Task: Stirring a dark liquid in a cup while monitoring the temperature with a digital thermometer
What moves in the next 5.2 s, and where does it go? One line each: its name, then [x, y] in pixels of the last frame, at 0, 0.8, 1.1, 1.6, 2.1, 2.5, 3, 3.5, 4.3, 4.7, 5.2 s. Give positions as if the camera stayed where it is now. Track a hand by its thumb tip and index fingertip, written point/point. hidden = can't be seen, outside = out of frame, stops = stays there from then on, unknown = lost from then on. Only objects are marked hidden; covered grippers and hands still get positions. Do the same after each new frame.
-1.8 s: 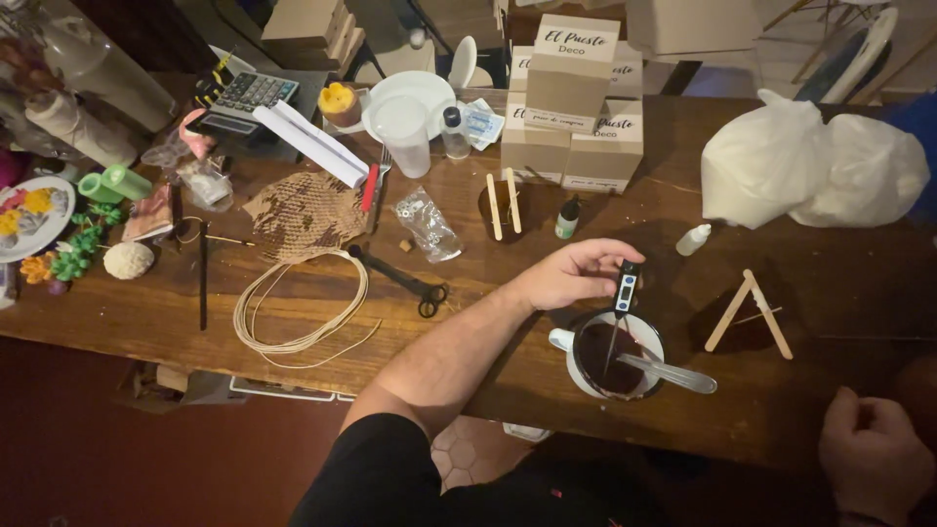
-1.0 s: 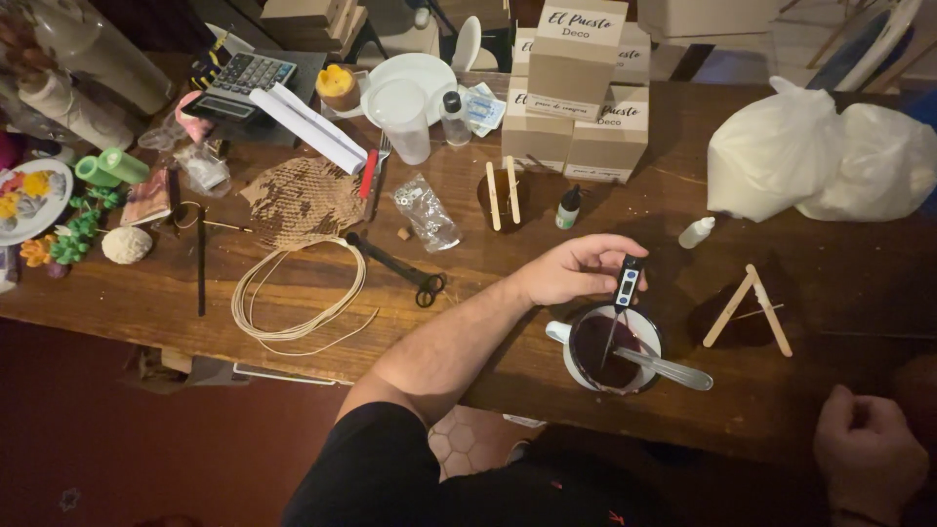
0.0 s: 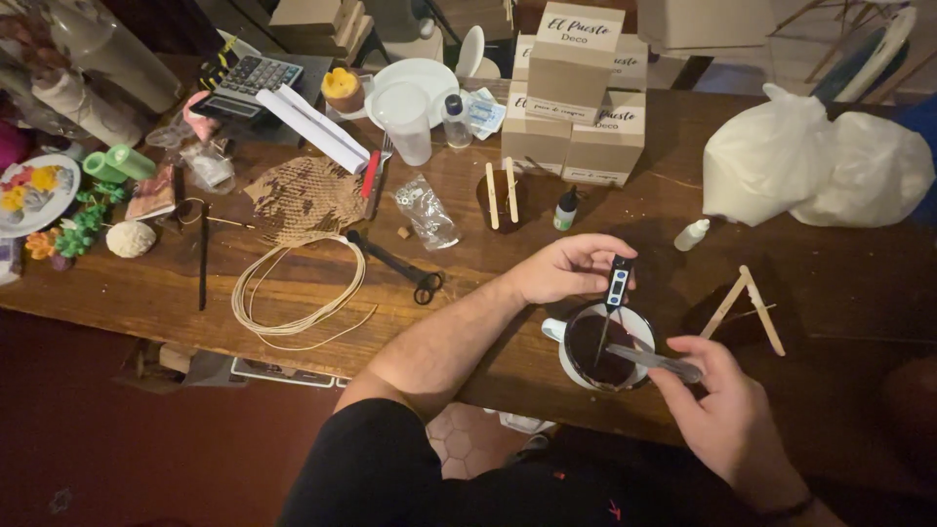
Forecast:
metal stirring spoon: [649, 360] [645, 338] [634, 342] [629, 343] [630, 340] [631, 330] [636, 334] [635, 331] [643, 341] [637, 351] [637, 348]
right hand: [658, 376]/[670, 348] [667, 348]/[664, 336] [653, 335]/[647, 331] [650, 339]/[642, 333] [649, 336]/[642, 331] [650, 333]/[645, 325] [656, 333]/[651, 326] [656, 334]/[649, 324] [658, 339]/[653, 332] stops

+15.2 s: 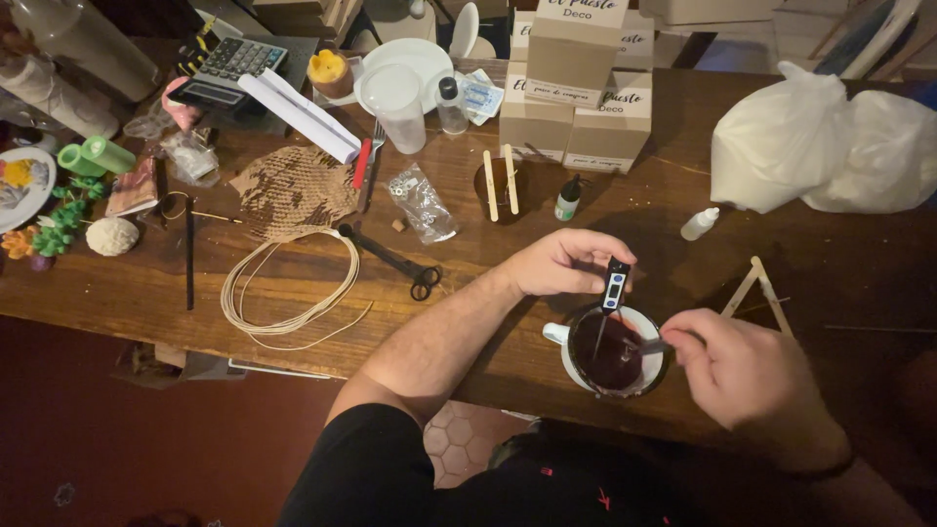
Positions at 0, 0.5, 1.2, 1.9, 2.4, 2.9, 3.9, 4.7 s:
right hand: [680, 340]/[666, 331] [681, 338]/[668, 329] [658, 341]/[650, 330] [668, 340]/[662, 335] [675, 337]/[667, 333] [670, 341]/[663, 337] [660, 339]/[654, 330] [668, 337]/[663, 330]

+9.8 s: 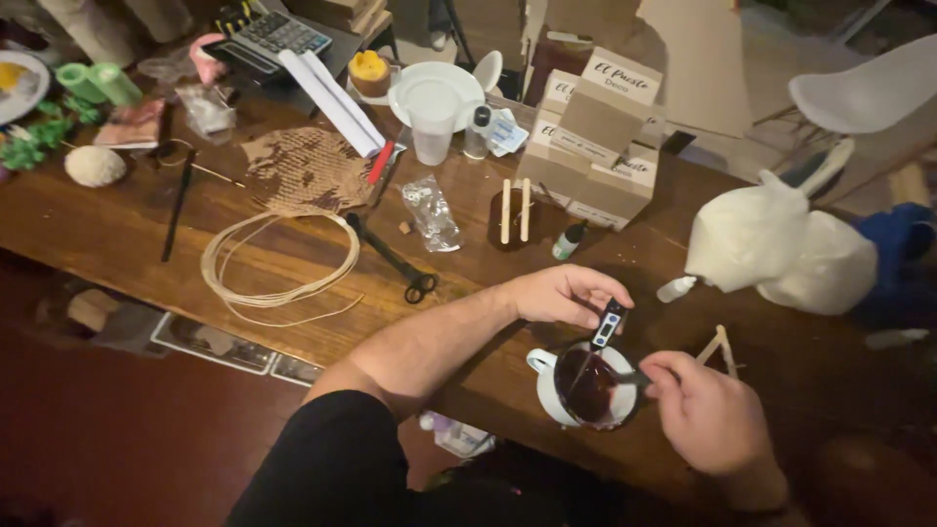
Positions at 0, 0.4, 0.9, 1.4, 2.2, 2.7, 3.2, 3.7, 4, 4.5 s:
metal stirring spoon: [632, 378] [632, 368] [637, 368] [630, 369] [636, 371] [633, 377] [623, 402] [625, 393] [620, 398] [626, 389]
right hand: [656, 373]/[647, 362] [661, 368]/[649, 360] [653, 364]/[653, 363] [650, 370]/[644, 367] [660, 370]/[651, 369] [654, 373]/[647, 375] [645, 398]/[641, 401] [646, 393]/[643, 393] [640, 398]/[639, 397] [646, 389]/[642, 390]

